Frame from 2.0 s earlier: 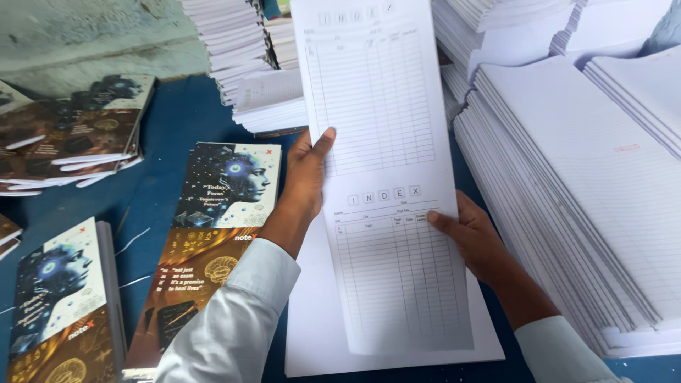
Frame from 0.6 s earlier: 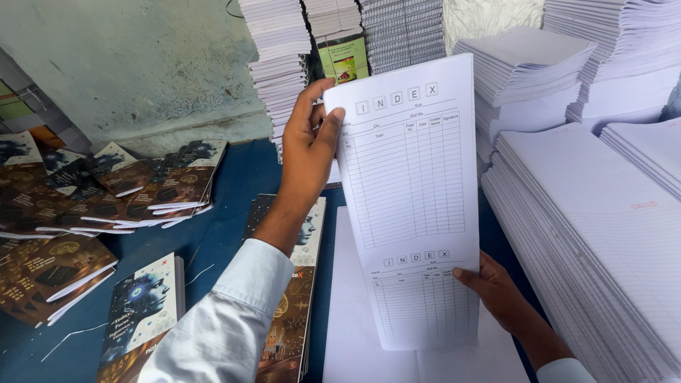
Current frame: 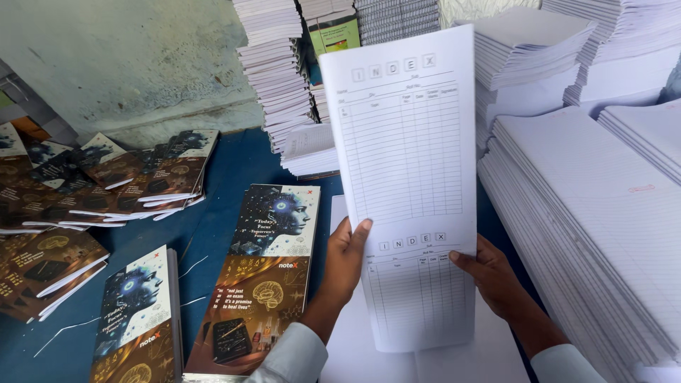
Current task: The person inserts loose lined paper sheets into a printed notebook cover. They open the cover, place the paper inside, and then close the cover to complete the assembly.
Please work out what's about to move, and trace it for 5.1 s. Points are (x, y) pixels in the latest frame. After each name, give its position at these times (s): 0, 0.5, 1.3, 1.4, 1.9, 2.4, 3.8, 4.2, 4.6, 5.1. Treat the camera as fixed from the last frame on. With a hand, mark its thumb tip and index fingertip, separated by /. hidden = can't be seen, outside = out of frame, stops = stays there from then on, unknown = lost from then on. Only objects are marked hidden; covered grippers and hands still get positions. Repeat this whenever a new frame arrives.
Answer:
folded lined paper sheets with index page: (411, 213) (411, 219) (381, 226) (383, 231) (397, 259) (407, 277) (428, 267) (428, 267) (438, 259) (455, 252)
printed noteX notebook cover: (264, 266) (264, 266) (264, 266) (264, 266) (264, 266) (264, 266) (254, 270) (255, 272) (312, 263) (408, 278)
left hand: (369, 223)/(378, 223) (367, 216)/(373, 210) (345, 211)/(348, 202) (347, 216)/(350, 209) (364, 255)/(364, 252) (386, 316)/(378, 309) (313, 300)/(284, 278) (298, 297)/(294, 301) (336, 269)/(335, 272) (395, 282)/(392, 289)
right hand: (451, 255)/(443, 240) (443, 245)/(444, 242) (424, 289)/(424, 277) (424, 293)/(423, 282) (432, 307)/(435, 299) (433, 308)/(440, 311) (456, 303)/(459, 294) (458, 303)/(460, 293) (465, 296)/(468, 283) (481, 285)/(482, 271)

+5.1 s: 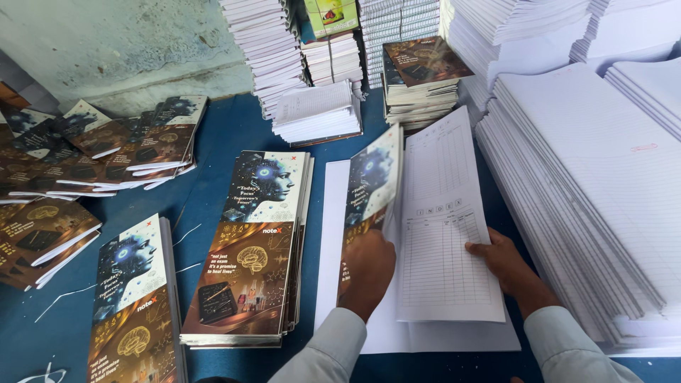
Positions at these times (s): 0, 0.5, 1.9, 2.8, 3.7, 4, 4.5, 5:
folded lined paper sheets with index page: (445, 215) (466, 190) (458, 170) (445, 222) (394, 214) (389, 213) (393, 210) (385, 212)
printed noteX notebook cover: (370, 213) (386, 231) (376, 230) (390, 243) (377, 218) (371, 215) (375, 217) (365, 212)
left hand: (383, 244)/(380, 251) (405, 247)/(404, 253) (400, 249)/(400, 256) (363, 262)/(343, 257) (354, 241)/(360, 238) (356, 240)/(359, 234) (352, 235)/(357, 229) (329, 224)/(346, 224)
right hand: (469, 246)/(471, 233) (490, 222)/(492, 208) (481, 210)/(481, 194) (449, 253)/(450, 242) (439, 256)/(433, 233) (442, 255)/(437, 232) (452, 240)/(442, 240) (455, 245)/(444, 247)

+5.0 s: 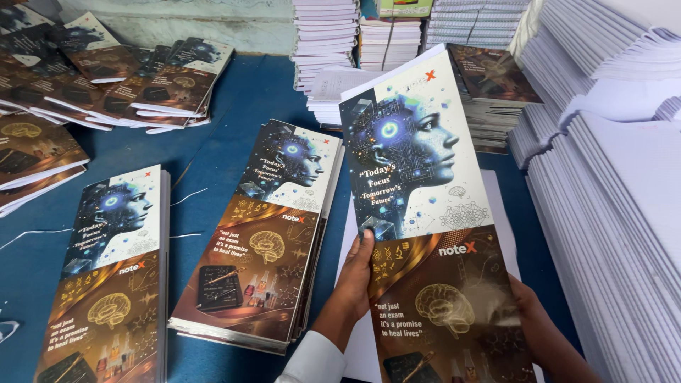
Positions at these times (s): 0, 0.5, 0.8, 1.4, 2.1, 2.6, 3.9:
printed noteX notebook cover: (429, 234) (423, 228) (424, 227) (425, 229) (415, 233) (412, 235) (412, 274)
left hand: (367, 231)/(379, 231) (361, 225)/(373, 227) (359, 227)/(369, 225) (363, 228)/(374, 227) (360, 226)/(374, 233) (362, 228)/(361, 233) (378, 269)/(374, 257)
right hand: (497, 284)/(479, 280) (494, 288)/(479, 283) (499, 286)/(486, 288) (494, 287)/(476, 287) (486, 294)/(466, 296) (477, 297)/(467, 276) (446, 301)/(449, 291)

